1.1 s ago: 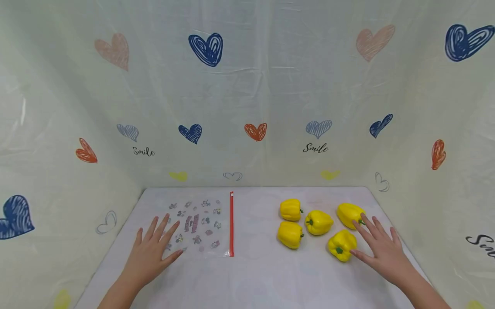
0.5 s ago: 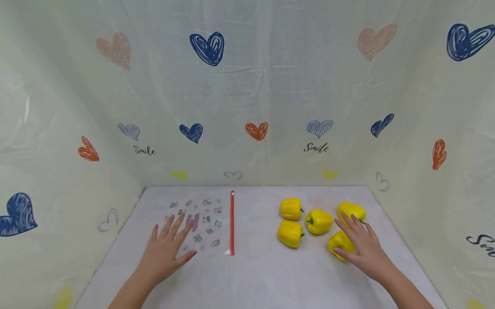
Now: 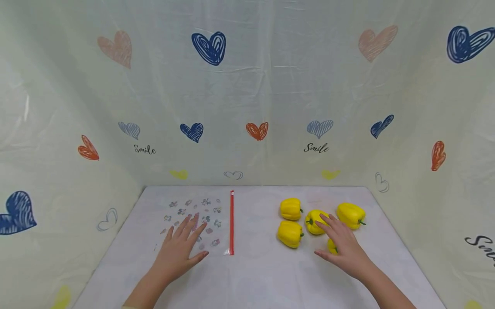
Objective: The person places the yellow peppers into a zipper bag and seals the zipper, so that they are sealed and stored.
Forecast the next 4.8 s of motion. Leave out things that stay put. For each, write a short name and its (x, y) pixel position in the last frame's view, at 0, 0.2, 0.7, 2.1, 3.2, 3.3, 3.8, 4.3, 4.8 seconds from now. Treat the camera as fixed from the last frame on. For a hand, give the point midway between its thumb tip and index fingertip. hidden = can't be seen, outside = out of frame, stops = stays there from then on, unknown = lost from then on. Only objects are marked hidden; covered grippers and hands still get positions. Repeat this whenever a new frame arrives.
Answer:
left hand: (203, 242) (206, 241) (214, 241) (229, 237) (231, 243) (231, 244) (229, 247) (225, 251) (224, 251)
right hand: (314, 238) (308, 239) (290, 240) (256, 246) (251, 252) (251, 252) (251, 253) (249, 253) (244, 252)

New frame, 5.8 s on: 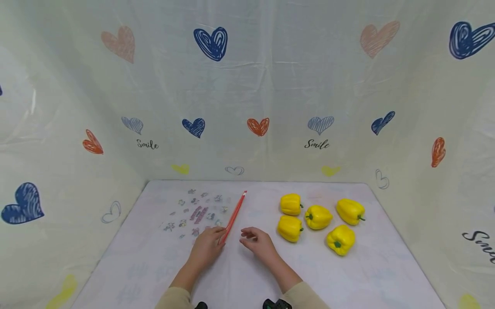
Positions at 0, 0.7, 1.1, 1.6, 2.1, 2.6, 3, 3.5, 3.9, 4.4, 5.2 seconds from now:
clear zipper bag with red seal: (200, 215) (211, 214) (217, 214) (222, 216) (224, 217) (225, 215) stops
left hand: (222, 240) (225, 236) (229, 236) (230, 239) (230, 237) (224, 227) (222, 224) (219, 222) (222, 223) (226, 225) (227, 227)
right hand: (238, 238) (234, 228) (235, 223) (236, 223) (237, 223) (240, 225) (242, 226) (244, 230) (248, 229) (265, 227) (294, 223)

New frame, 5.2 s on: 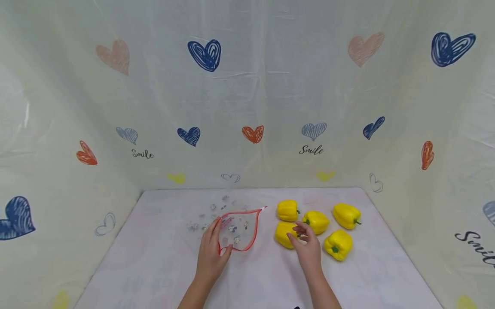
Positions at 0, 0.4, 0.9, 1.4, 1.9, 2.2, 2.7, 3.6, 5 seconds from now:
clear zipper bag with red seal: (223, 221) (223, 222) (223, 222) (223, 223) (224, 223) (225, 224) (227, 224) (230, 228) (228, 230)
yellow bell pepper: (285, 234) (285, 234) (285, 234) (286, 234) (284, 236) (281, 234) (276, 234) (263, 235) (258, 236)
left hand: (224, 235) (224, 236) (223, 237) (225, 239) (229, 241) (232, 242) (237, 243) (244, 251) (246, 253)
right hand: (291, 230) (297, 232) (294, 234) (290, 235) (286, 238) (283, 236) (278, 234) (266, 235) (260, 237)

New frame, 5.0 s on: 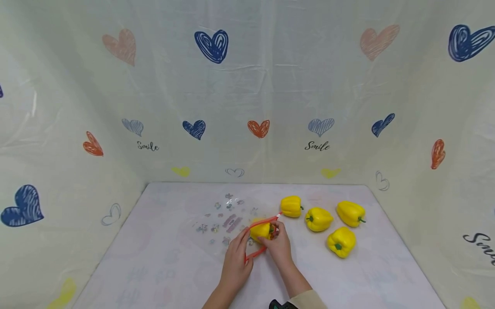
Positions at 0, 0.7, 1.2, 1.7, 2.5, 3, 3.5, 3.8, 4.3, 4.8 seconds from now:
yellow bell pepper: (341, 242) (341, 242) (341, 242) (341, 242) (341, 242) (341, 241) (341, 241) (340, 241) (336, 240) (317, 239)
right hand: (263, 232) (268, 233) (290, 230) (318, 231) (342, 238) (347, 240) (346, 238) (345, 238) (339, 239) (319, 236)

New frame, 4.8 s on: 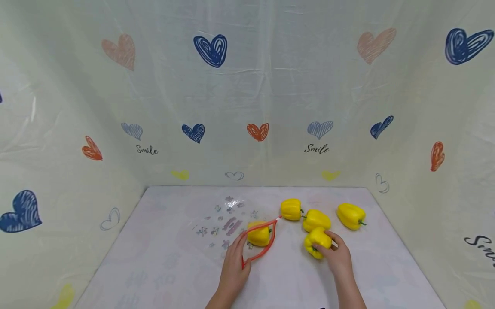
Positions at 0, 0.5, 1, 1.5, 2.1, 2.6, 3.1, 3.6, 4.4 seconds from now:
yellow bell pepper: (318, 242) (298, 245) (282, 250) (273, 248) (265, 243) (262, 240) (261, 240) stops
right hand: (320, 239) (300, 243) (281, 247) (272, 247) (264, 241) (261, 237) (261, 236) stops

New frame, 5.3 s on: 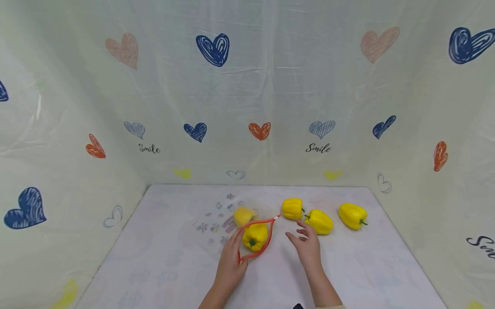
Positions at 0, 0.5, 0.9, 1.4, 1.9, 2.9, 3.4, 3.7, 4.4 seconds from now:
yellow bell pepper: (319, 221) (319, 221) (319, 221) (318, 222) (318, 222) (316, 222) (307, 229) (303, 231) (289, 242)
right hand: (291, 229) (312, 227) (320, 225) (320, 223) (316, 221) (315, 222) (305, 229) (301, 232) (285, 242)

